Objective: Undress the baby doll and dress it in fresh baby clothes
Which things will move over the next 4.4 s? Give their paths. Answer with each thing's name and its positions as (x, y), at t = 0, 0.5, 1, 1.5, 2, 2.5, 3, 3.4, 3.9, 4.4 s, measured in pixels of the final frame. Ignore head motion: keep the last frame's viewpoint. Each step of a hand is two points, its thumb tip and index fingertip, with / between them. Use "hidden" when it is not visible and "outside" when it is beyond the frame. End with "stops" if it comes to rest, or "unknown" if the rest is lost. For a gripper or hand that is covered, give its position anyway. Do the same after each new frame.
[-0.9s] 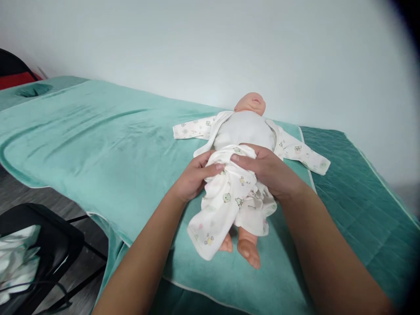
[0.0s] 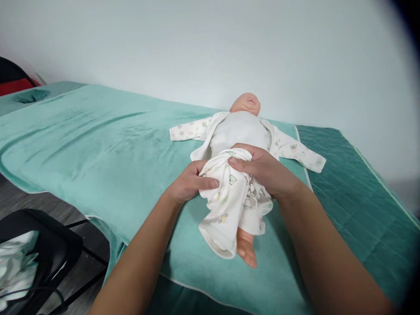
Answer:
white patterned baby pants: (232, 194) (231, 202) (245, 216) (250, 240) (244, 239) (236, 227) (239, 226) (236, 221) (229, 212) (224, 206)
baby doll: (239, 138) (239, 138) (239, 138) (239, 138) (239, 138) (239, 138) (239, 138) (241, 148) stops
left hand: (219, 182)/(225, 175) (217, 165)/(225, 163) (225, 200)/(230, 211) (244, 276)/(237, 253) (219, 271)/(217, 263) (212, 242)/(212, 237) (230, 258)/(220, 237) (203, 223)/(202, 207) (204, 175)/(202, 168) (204, 188)/(203, 196)
right hand: (228, 162)/(229, 163) (229, 196)/(215, 180) (236, 194)/(232, 186) (240, 211)/(234, 196) (241, 218)/(236, 203) (236, 210)/(236, 202) (240, 203)/(243, 201) (240, 207)/(237, 201) (235, 192)/(241, 191) (230, 195)/(237, 185)

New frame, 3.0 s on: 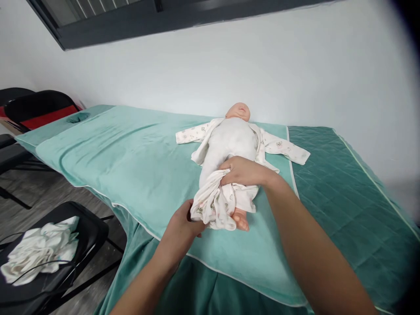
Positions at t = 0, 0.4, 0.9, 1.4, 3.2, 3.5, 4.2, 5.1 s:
white patterned baby pants: (220, 199) (220, 197) (216, 192) (212, 188) (217, 162) (216, 163) (217, 171) (218, 169)
baby doll: (232, 148) (232, 147) (232, 147) (231, 146) (226, 133) stops
left hand: (212, 220)/(208, 209) (195, 199)/(196, 188) (198, 166)/(197, 161) (197, 174)/(197, 181) unknown
right hand: (221, 183)/(225, 183) (220, 184)/(221, 183) (217, 174)/(224, 176) (214, 177)/(221, 172) (232, 147)/(236, 145) (246, 147)/(250, 145) (245, 156)/(248, 155) (244, 155)/(250, 153)

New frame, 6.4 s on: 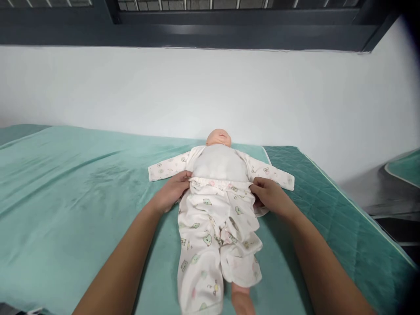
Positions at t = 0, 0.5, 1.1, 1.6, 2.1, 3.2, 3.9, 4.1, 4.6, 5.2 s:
white patterned baby pants: (219, 227) (220, 226) (221, 226) (220, 228) (220, 228) (218, 212) (217, 216) stops
white patterned baby shirt: (188, 161) (188, 161) (188, 161) (181, 169) (178, 172) (178, 159) stops
left hand: (195, 184)/(196, 181) (202, 192)/(202, 180) (196, 185)/(198, 177) (186, 173)/(180, 178) (163, 174)/(162, 173) (212, 153)/(208, 158) (199, 165)/(198, 166) (199, 161)/(195, 162) (198, 158)/(192, 168) (195, 173)/(199, 171)
right hand: (248, 189)/(257, 192) (241, 192)/(243, 186) (245, 192)/(245, 188) (252, 179)/(256, 172) (272, 176)/(269, 171) (231, 157)/(237, 161) (241, 160)/(244, 162) (238, 163)/(242, 169) (245, 167)/(245, 167) (242, 177)/(240, 173)

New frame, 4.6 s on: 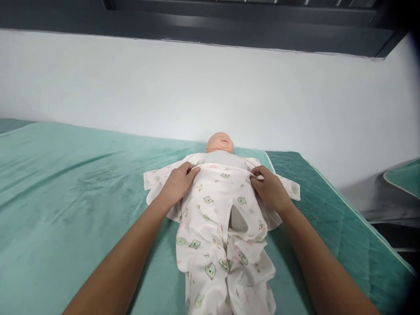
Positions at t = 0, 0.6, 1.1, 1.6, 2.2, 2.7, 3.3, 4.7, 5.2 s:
left hand: (200, 167)/(193, 177) (197, 185)/(201, 181) (194, 189)/(196, 185) (195, 186)/(193, 186) (199, 185)/(199, 187) (202, 182)/(207, 175) (204, 191)/(213, 177) (210, 188)/(212, 178) (210, 180)/(212, 176)
right hand: (251, 177)/(250, 176) (250, 190)/(246, 184) (249, 190)/(249, 189) (248, 188)/(254, 192) (245, 188)/(242, 187) (244, 187)/(238, 181) (243, 193)/(238, 182) (242, 189)/(234, 181) (245, 184)/(237, 179)

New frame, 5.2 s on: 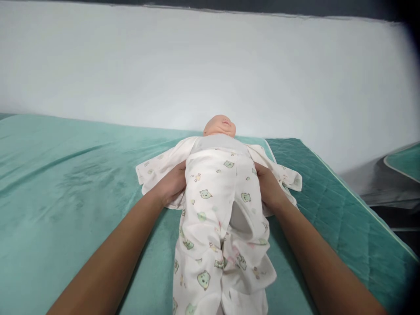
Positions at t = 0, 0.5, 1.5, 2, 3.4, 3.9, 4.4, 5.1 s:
white patterned baby pants: (222, 221) (223, 222) (221, 220) (221, 224) (222, 212) (228, 233) (249, 272) (234, 269)
baby doll: (220, 156) (220, 156) (218, 165) stops
left hand: (207, 170)/(208, 166) (208, 171)/(208, 162) (194, 149)/(195, 151) (206, 160)/(208, 159) (192, 157)/(199, 154) outside/(240, 311) outside outside
right hand: (244, 174)/(235, 168) (243, 173)/(236, 167) (246, 157)/(243, 158) (240, 163)/(238, 161) (249, 158)/(243, 151) (269, 295)/(261, 280) outside outside

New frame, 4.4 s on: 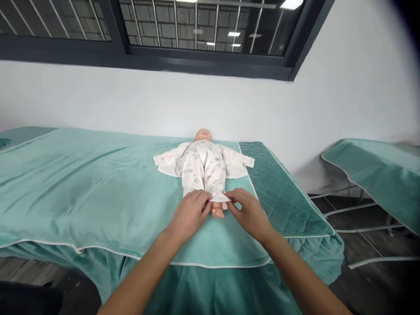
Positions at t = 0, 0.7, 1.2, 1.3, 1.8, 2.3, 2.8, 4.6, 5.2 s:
left hand: (210, 202)/(211, 203) (186, 220)/(190, 210) (187, 212)/(190, 213) (185, 213)/(188, 213) (175, 222)/(179, 217) (189, 142)/(190, 143) (192, 142)/(191, 145) (194, 174)/(197, 169) (193, 172)/(194, 169)
right hand: (228, 201)/(223, 201) (210, 219)/(207, 211) (203, 208)/(199, 207) (203, 208)/(199, 208) (201, 217)/(198, 210) (215, 142)/(214, 141) (210, 142)/(211, 147) (214, 177)/(210, 172) (214, 177)/(210, 174)

